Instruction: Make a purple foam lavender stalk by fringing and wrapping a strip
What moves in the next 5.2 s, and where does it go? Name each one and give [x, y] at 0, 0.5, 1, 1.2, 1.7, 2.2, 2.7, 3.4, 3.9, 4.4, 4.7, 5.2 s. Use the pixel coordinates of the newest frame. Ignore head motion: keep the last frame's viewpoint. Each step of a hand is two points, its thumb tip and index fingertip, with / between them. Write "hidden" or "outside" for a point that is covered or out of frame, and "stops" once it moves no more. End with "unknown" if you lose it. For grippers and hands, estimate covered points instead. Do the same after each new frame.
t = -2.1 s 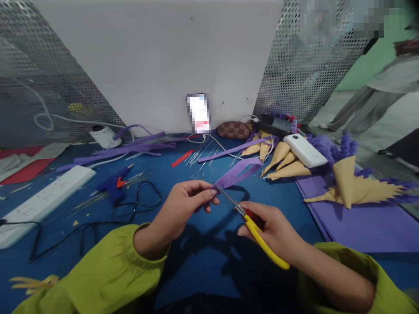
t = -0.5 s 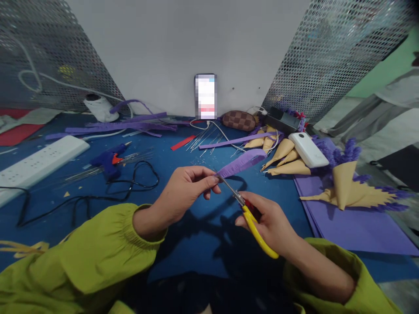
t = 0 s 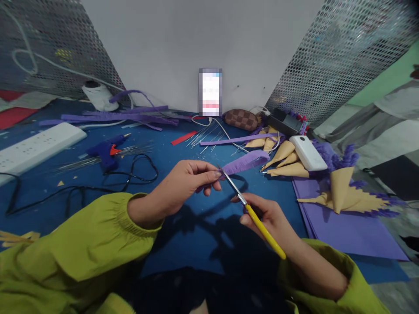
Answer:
right hand: [235, 218]/[235, 209] [233, 218]/[234, 198] [234, 215]/[236, 204] [233, 216]/[235, 200] [234, 216]/[235, 206] [233, 218]/[234, 197] [234, 216]/[236, 206] [234, 218]/[234, 208] [235, 220]/[236, 211] [235, 218]/[234, 209] [234, 218]/[236, 212] [233, 218]/[234, 200]

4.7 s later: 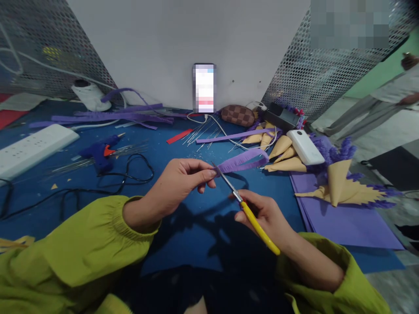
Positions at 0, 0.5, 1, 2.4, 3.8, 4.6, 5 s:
right hand: [230, 215]/[233, 209] [229, 215]/[230, 197] [229, 215]/[233, 204] [229, 215]/[230, 196] stops

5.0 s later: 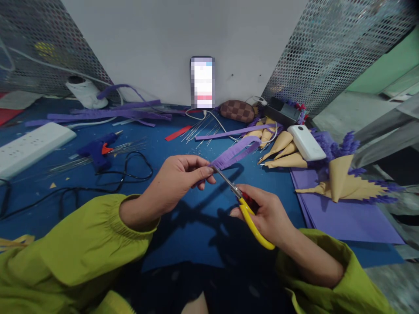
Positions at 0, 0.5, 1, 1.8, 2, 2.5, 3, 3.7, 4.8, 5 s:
fringed purple foam strip: [234, 150] [236, 153] [237, 153] [235, 149] [236, 152] [237, 153] [239, 157] stops

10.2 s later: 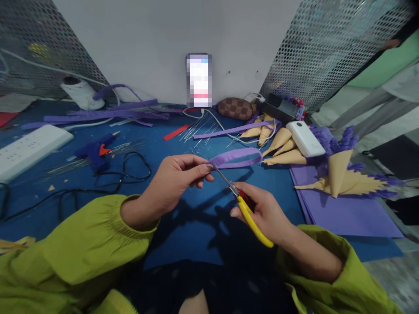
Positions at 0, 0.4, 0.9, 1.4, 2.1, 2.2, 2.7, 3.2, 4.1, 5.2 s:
right hand: [227, 211]/[229, 194] [227, 212]/[231, 201] [227, 212]/[231, 202] [227, 210]/[229, 194] [226, 211]/[230, 202] [226, 212]/[228, 200] [227, 210]/[230, 202] [226, 211]/[228, 194] [226, 210]/[228, 194] [226, 210]/[230, 199]

